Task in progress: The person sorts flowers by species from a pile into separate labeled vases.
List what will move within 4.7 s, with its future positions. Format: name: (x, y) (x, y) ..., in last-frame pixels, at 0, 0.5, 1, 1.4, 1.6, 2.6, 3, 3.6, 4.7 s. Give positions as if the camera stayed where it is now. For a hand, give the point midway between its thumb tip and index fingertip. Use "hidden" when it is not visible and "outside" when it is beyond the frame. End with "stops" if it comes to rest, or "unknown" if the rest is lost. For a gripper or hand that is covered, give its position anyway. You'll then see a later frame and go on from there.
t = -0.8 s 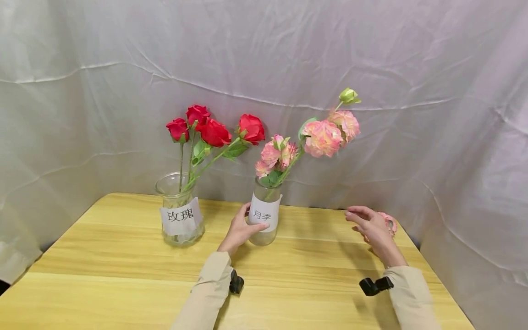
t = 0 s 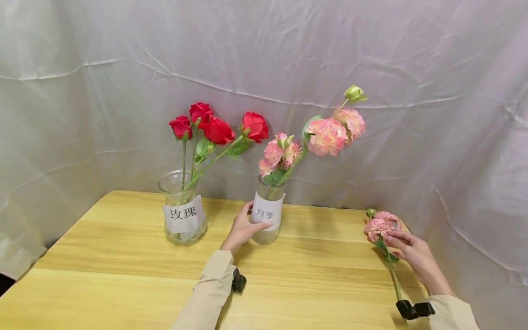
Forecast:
pink flower stem with green bud: (384, 246) (384, 246) (384, 246) (383, 245) (383, 245) (379, 233) (372, 226) (366, 210) (354, 150)
right hand: (386, 234) (393, 247) (392, 256) (389, 261) (389, 260) (375, 240) (371, 233) (367, 215) (343, 160)

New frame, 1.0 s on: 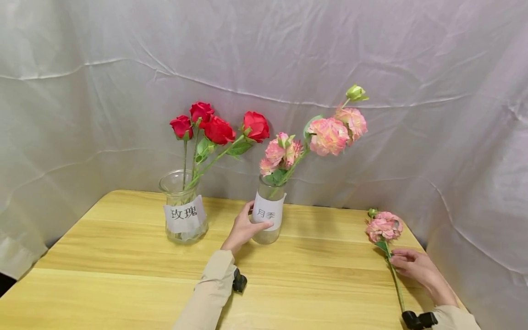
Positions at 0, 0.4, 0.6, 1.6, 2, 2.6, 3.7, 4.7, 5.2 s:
pink flower stem with green bud: (385, 247) (385, 247) (386, 247) (381, 235) (375, 227) (369, 212) (356, 150) (341, 139) (337, 152)
right hand: (393, 256) (391, 262) (390, 261) (376, 241) (372, 234) (369, 215) (344, 160) (330, 148) (321, 161)

